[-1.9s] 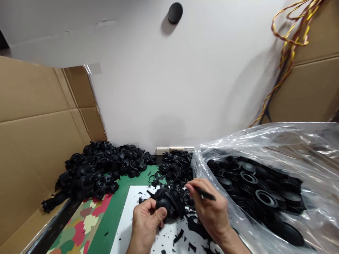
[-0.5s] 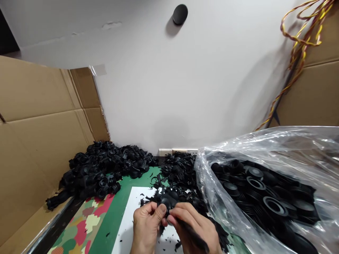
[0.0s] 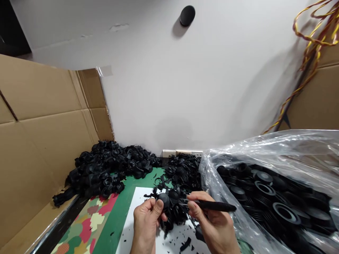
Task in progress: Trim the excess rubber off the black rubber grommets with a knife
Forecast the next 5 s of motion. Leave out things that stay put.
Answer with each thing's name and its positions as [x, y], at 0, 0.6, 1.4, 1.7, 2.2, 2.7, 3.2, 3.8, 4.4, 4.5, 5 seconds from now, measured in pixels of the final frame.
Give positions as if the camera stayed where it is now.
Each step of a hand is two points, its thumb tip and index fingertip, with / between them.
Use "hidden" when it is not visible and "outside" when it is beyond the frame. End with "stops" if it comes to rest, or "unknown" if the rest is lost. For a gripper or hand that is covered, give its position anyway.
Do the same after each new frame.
black-handled trimming tool: [209, 205] [206, 214] [206, 200] [191, 208] [186, 209] [182, 207] [185, 210] [178, 214] [197, 202] [192, 207] [183, 210]
black ribbed rubber grommet: [164, 202] [168, 205] [169, 205] [171, 206] [172, 207] [173, 209] [171, 208] [169, 209] [169, 209] [170, 208] [168, 212]
left hand: [163, 196]/[162, 214] [169, 199]/[165, 216] [166, 199]/[163, 217] [173, 203]/[167, 217] [177, 208]/[175, 218] [174, 206]/[175, 218] [171, 203]/[171, 214] [178, 211]/[177, 212] [169, 201]/[164, 217] [169, 200]/[164, 217] [172, 206]/[170, 210]
right hand: [190, 203]/[188, 199] [184, 210]/[182, 208] [192, 198]/[190, 202] [182, 205]/[179, 212] [182, 207]/[183, 220] [188, 209]/[185, 210] [179, 207]/[178, 217] [184, 217]/[178, 219] [187, 198]/[188, 209] [182, 202]/[183, 214] [176, 205]/[176, 216]

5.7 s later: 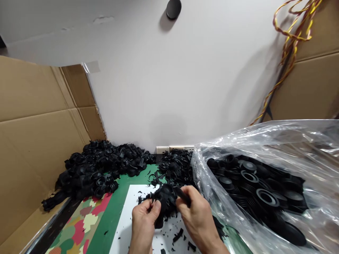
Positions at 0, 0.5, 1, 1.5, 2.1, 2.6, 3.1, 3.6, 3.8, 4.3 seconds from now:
black-handled trimming tool: [183, 197] [202, 189] [192, 201] [190, 202] [203, 192] [192, 189] [185, 199] [179, 205] [180, 199] [195, 181]
black ribbed rubber grommet: [160, 209] [158, 205] [160, 205] [161, 207] [160, 203] [147, 197] [159, 197] [165, 202] [167, 208] [177, 238]
left hand: [164, 199]/[162, 209] [157, 196]/[156, 211] [159, 197]/[155, 213] [163, 199]/[163, 209] [159, 197]/[157, 211] [146, 188]/[148, 196] [157, 195]/[159, 193] [160, 206]/[163, 193] [176, 214]/[170, 203] [178, 231]/[182, 236]
right hand: [180, 196]/[178, 200] [191, 187]/[181, 187] [174, 203]/[174, 197] [172, 202]/[171, 200] [184, 189]/[183, 189] [182, 189]/[179, 197] [174, 197]/[171, 199] [169, 211]/[164, 210] [174, 201]/[175, 210] [188, 181]/[188, 188]

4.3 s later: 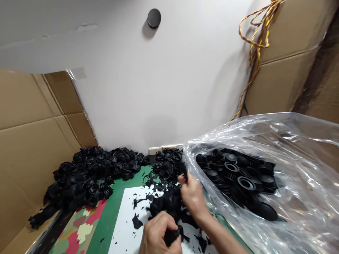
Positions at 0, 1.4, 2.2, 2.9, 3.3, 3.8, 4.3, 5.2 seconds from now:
black-handled trimming tool: [186, 179] [176, 207] [172, 212] [174, 200] [168, 206] [162, 199] [179, 185] [163, 197]
black ribbed rubber grommet: [172, 236] [156, 204] [151, 202] [158, 208] [154, 211] [158, 214] [145, 202] [146, 203]
left hand: [172, 230]/[176, 233] [154, 214]/[154, 203] [143, 194]/[145, 207] [164, 215]/[156, 194] [164, 215]/[160, 202] [159, 224]/[168, 222] [152, 206]/[145, 192] [142, 198]/[146, 195]
right hand: [180, 180]/[180, 187] [174, 197]/[173, 204] [167, 203]/[160, 195] [164, 201]/[166, 209] [162, 202]/[164, 214] [165, 196]/[165, 201] [179, 185]/[179, 190] [155, 198]/[153, 201]

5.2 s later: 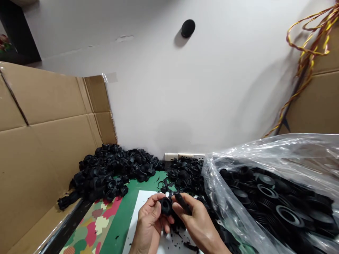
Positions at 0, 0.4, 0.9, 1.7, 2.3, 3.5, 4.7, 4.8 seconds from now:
black-handled trimming tool: [183, 204] [170, 225] [178, 215] [191, 206] [201, 199] hidden [203, 208] [202, 209]
black ribbed rubber grommet: [165, 206] [170, 211] [167, 210] [151, 208] [161, 207] [165, 212] [167, 217] [166, 217]
left hand: [163, 200]/[165, 197] [169, 203]/[169, 205] [167, 203]/[166, 202] [158, 194]/[153, 204] [158, 194]/[161, 198] [163, 200]/[167, 205] [164, 204]/[169, 204] [164, 204]/[168, 204]
right hand: [174, 203]/[172, 205] [181, 216]/[177, 219] [183, 216]/[178, 220] [167, 238]/[166, 246] [202, 195]/[194, 190] unknown

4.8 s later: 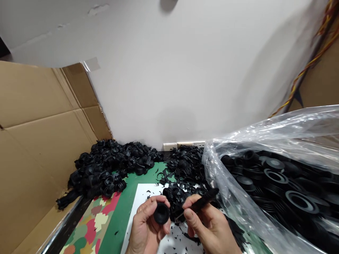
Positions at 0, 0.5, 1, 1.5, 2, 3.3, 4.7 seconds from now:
black-handled trimming tool: [200, 203] [199, 204] [214, 198] [191, 205] [191, 205] [203, 209] [212, 199]
black ribbed rubber grommet: [162, 214] [160, 209] [171, 205] [173, 209] [171, 210] [166, 215] [170, 215]
left hand: [159, 201]/[164, 200] [156, 196]/[161, 196] [176, 211]/[167, 194] [181, 219]/[175, 202] [175, 213]/[171, 203] [170, 217]/[173, 214] [173, 219]/[174, 210]
right hand: [186, 207]/[185, 210] [185, 207]/[185, 211] [193, 197]/[195, 198] [176, 208]/[177, 217] [178, 204]/[182, 218] [182, 212]/[181, 211] [190, 200]/[190, 202]

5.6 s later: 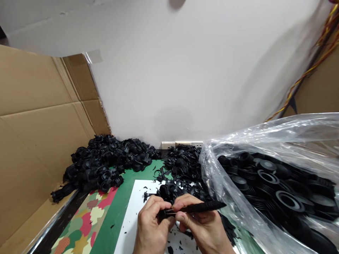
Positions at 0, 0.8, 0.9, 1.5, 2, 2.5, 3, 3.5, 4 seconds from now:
black-handled trimming tool: [197, 207] [216, 195] [213, 193] [214, 194] [204, 184] [184, 208] [188, 196] [189, 197] [187, 200]
black ribbed rubber grommet: [165, 214] [169, 216] [168, 216] [168, 211] [167, 210] [166, 209] [168, 206] [170, 206] [165, 200]
left hand: [176, 213]/[174, 211] [171, 221]/[174, 212] [171, 221]/[174, 213] [173, 218]/[173, 207] [174, 216]/[172, 204] [171, 214]/[169, 203] [172, 212]/[167, 198] [174, 214]/[170, 197] [162, 195]/[166, 209]
right hand: [177, 213]/[176, 211] [195, 193]/[193, 192] [193, 195]/[191, 196] [194, 193]/[190, 196] [192, 190]/[193, 205] [170, 209]/[176, 217] [175, 201]/[181, 213] [176, 199]/[183, 212] [170, 206]/[170, 206]

